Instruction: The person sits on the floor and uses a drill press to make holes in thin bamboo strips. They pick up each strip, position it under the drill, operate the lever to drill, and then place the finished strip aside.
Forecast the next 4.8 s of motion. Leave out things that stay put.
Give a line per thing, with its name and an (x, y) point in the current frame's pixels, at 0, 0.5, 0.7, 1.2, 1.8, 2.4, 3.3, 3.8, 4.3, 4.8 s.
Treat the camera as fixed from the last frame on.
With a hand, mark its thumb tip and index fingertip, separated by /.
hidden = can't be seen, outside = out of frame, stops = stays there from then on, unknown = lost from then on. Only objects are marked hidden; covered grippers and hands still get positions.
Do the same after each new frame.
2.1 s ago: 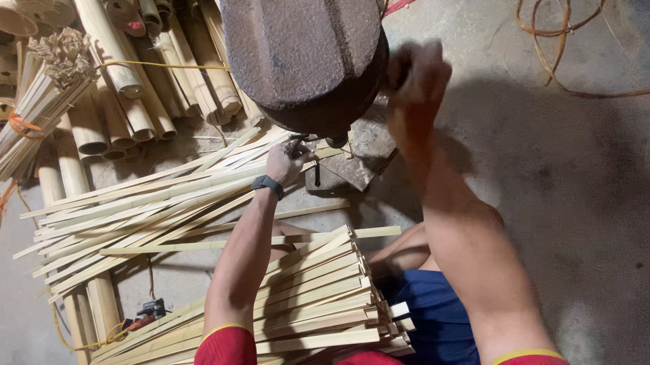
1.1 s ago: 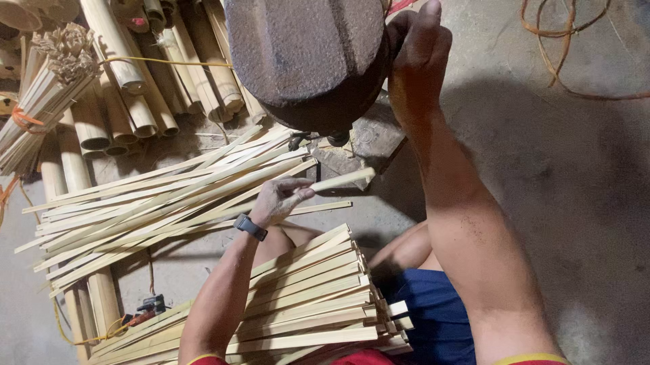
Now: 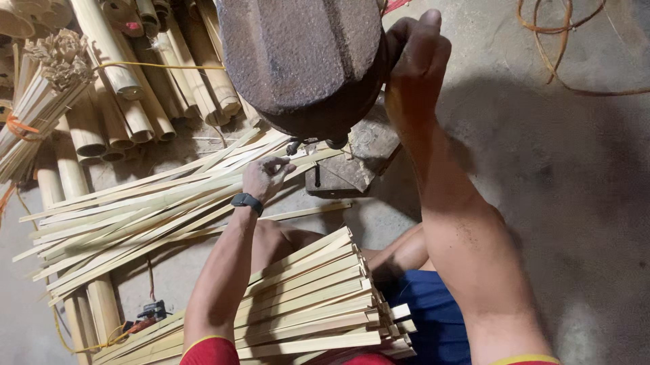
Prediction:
drill press feed lever: (402, 39) (404, 87) (403, 91) (403, 99) (396, 73) (394, 27) (389, 21) (390, 28) (400, 96) (395, 104)
thin bamboo strip: (181, 203) (178, 203) (177, 203) (180, 200) (180, 200) (171, 216) hidden hidden hidden hidden
left hand: (293, 167)/(286, 163) (294, 166)/(287, 162) (301, 164)/(302, 156) (314, 158)/(310, 156) (314, 161)/(312, 154) (294, 189)/(282, 175) (312, 159)/(310, 155) stops
right hand: (437, 24)/(392, 66) (443, 71)/(407, 99) (438, 72)/(409, 98) (436, 76)/(407, 103) (418, 52)/(395, 79) (410, 5)/(381, 26) (403, 4)/(381, 27) (424, 6)/(383, 39) (432, 72)/(399, 104) (414, 76)/(398, 109)

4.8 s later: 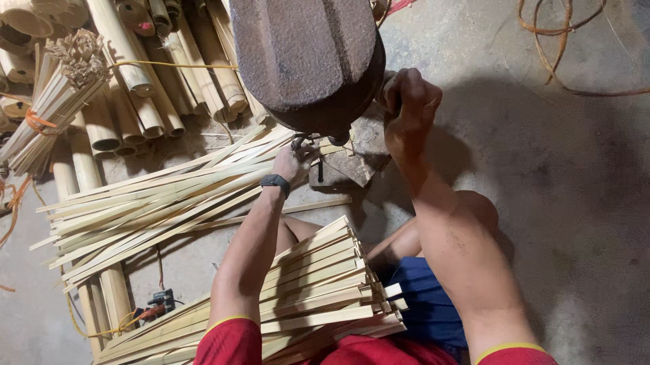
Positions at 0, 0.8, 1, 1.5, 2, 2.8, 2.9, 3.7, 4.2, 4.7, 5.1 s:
drill press feed lever: (395, 99) (396, 112) (394, 73) (389, 31) (391, 32) (390, 35) (391, 33) (387, 101) (403, 38) (400, 42) (406, 54)
thin bamboo strip: (189, 196) (187, 197) (187, 199) (173, 203) hidden hidden hidden hidden hidden hidden hidden
thin bamboo strip: hidden hidden hidden hidden (222, 291) (228, 242) (235, 240) (240, 257) (205, 228) (180, 204) (186, 198)
left hand: (314, 155)/(315, 151) (314, 156)/(314, 152) (314, 157)/(317, 154) (303, 193)/(300, 184) (305, 248)/(303, 234) (303, 185)/(304, 176) (313, 189)/(316, 182) (325, 205)/(332, 167) (344, 193)/(366, 174) (313, 163)/(316, 156) (319, 156)/(325, 152)
right hand: (413, 71)/(398, 104) (408, 87)/(396, 110) (414, 49)/(394, 78) (387, 27)/(406, 5) (420, 14)/(387, 51) (422, 16)/(387, 60) (423, 18)/(387, 60) (401, 97)/(400, 103) (398, 47)/(387, 43) (389, 47)/(385, 27) (394, 57)/(388, 52)

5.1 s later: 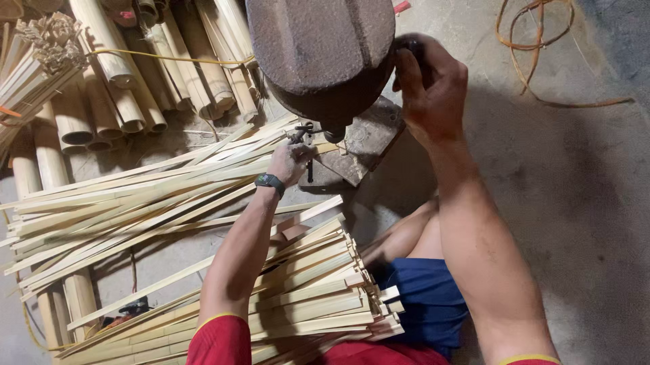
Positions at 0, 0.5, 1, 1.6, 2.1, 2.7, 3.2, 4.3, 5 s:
drill press feed lever: (408, 51) (408, 91) (404, 107) (404, 47) (403, 55) (403, 59) (402, 36) (400, 95) (401, 24)
thin bamboo strip: (171, 193) (169, 194) (167, 194) (147, 197) hidden hidden hidden hidden hidden
thin bamboo strip: (207, 262) (207, 262) (207, 262) (207, 262) (167, 218) (171, 193) (170, 190) (170, 193) (170, 206)
left hand: (309, 153)/(315, 149) (311, 151)/(314, 153) (308, 151)/(316, 149) (281, 163)/(275, 149) (303, 178)/(307, 171) (306, 155)/(308, 150) (308, 152)/(307, 148) (306, 151)/(307, 145) (300, 158)/(300, 154)
right hand: (399, 51)/(390, 47) (398, 93)/(395, 83) (395, 118)/(395, 101) (396, 52)/(387, 64) (396, 61)/(385, 60) (393, 63)/(386, 63) (393, 36)/(382, 50) (393, 103)/(388, 91) (403, 26)/(387, 31)

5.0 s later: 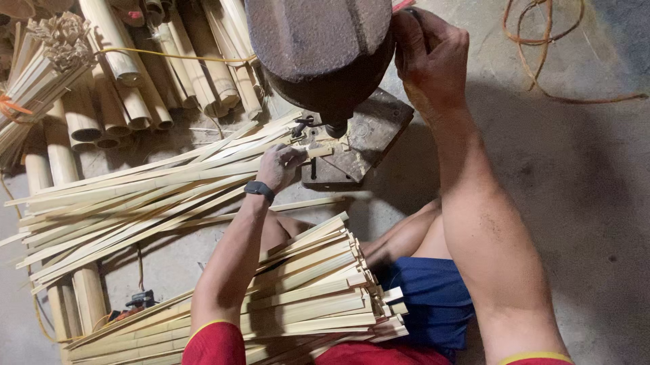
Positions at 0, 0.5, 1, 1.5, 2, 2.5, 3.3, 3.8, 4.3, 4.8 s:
thin bamboo strip: (175, 203) (169, 194) (162, 196) hidden hidden hidden hidden hidden hidden hidden
thin bamboo strip: hidden hidden (212, 280) (203, 252) (205, 251) (208, 239) (210, 237) (214, 260) (209, 224) (181, 194)
left hand: (304, 157)/(304, 153) (291, 157)/(296, 149) (303, 238)/(315, 235) (287, 180)/(290, 176) (307, 178)/(306, 177) (315, 164)/(309, 159) (321, 157)/(317, 155) (347, 229)/(345, 219) (321, 179)/(324, 170) (311, 158)/(310, 152)
right hand: (406, 21)/(390, 27) (394, 24)/(382, 36) (397, 15)/(390, 43) (402, 16)/(389, 36) (398, 23)/(386, 39) (402, 21)/(391, 41) stops

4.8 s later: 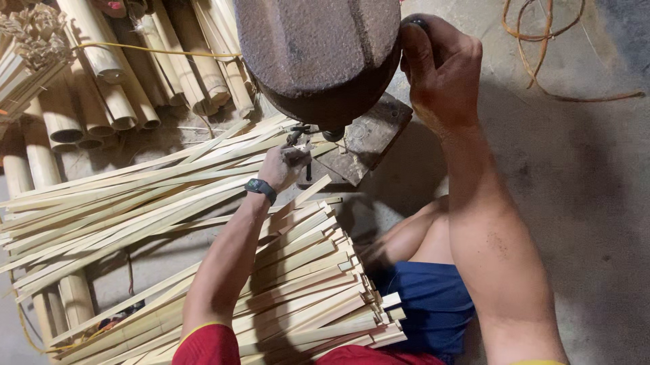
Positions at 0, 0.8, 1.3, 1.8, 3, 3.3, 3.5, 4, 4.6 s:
drill press feed lever: (412, 27) (416, 48) (416, 85) (415, 96) (413, 6) (417, 12) stops
thin bamboo strip: (173, 201) (176, 201) (174, 200) (173, 200) (166, 206) (158, 209) (158, 212) hidden hidden
thin bamboo strip: hidden hidden hidden hidden hidden hidden hidden (171, 213) (172, 192)
left hand: (307, 160)/(307, 153) (305, 155)/(312, 150) (308, 155)/(311, 151) (307, 156)/(311, 151) (275, 167)/(283, 156) (240, 157)/(238, 143) (264, 165)/(266, 157) (297, 161)/(300, 156) (302, 147)/(305, 145)
right hand: (406, 35)/(394, 48) (413, 59)/(399, 60) (409, 92)/(401, 81) (409, 106)/(403, 91) (408, 1)/(397, 25) (414, 4)/(400, 26) (414, 1)/(405, 32) (408, 6)/(397, 30) (414, 7)/(400, 31)

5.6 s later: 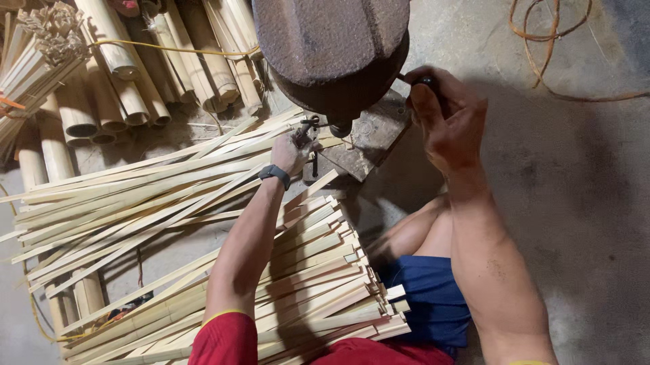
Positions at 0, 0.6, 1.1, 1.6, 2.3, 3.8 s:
drill press feed lever: (420, 84) (419, 74) (405, 32) (408, 38) (408, 42) (417, 17)
thin bamboo strip: (175, 188) (172, 191) (149, 185) hidden hidden hidden
thin bamboo strip: hidden hidden hidden (196, 261) (212, 230) (229, 238)
left hand: (317, 144)/(312, 146) (316, 145)/(308, 145) (278, 146)/(270, 134) (316, 187)/(314, 172) (311, 160)/(315, 154) (343, 179)/(350, 168)
right hand: (415, 87)/(408, 80) (415, 78)/(408, 70) (409, 27)/(389, 35) (410, 33)/(391, 32) (408, 40)/(391, 39) (411, 0)/(397, 21)

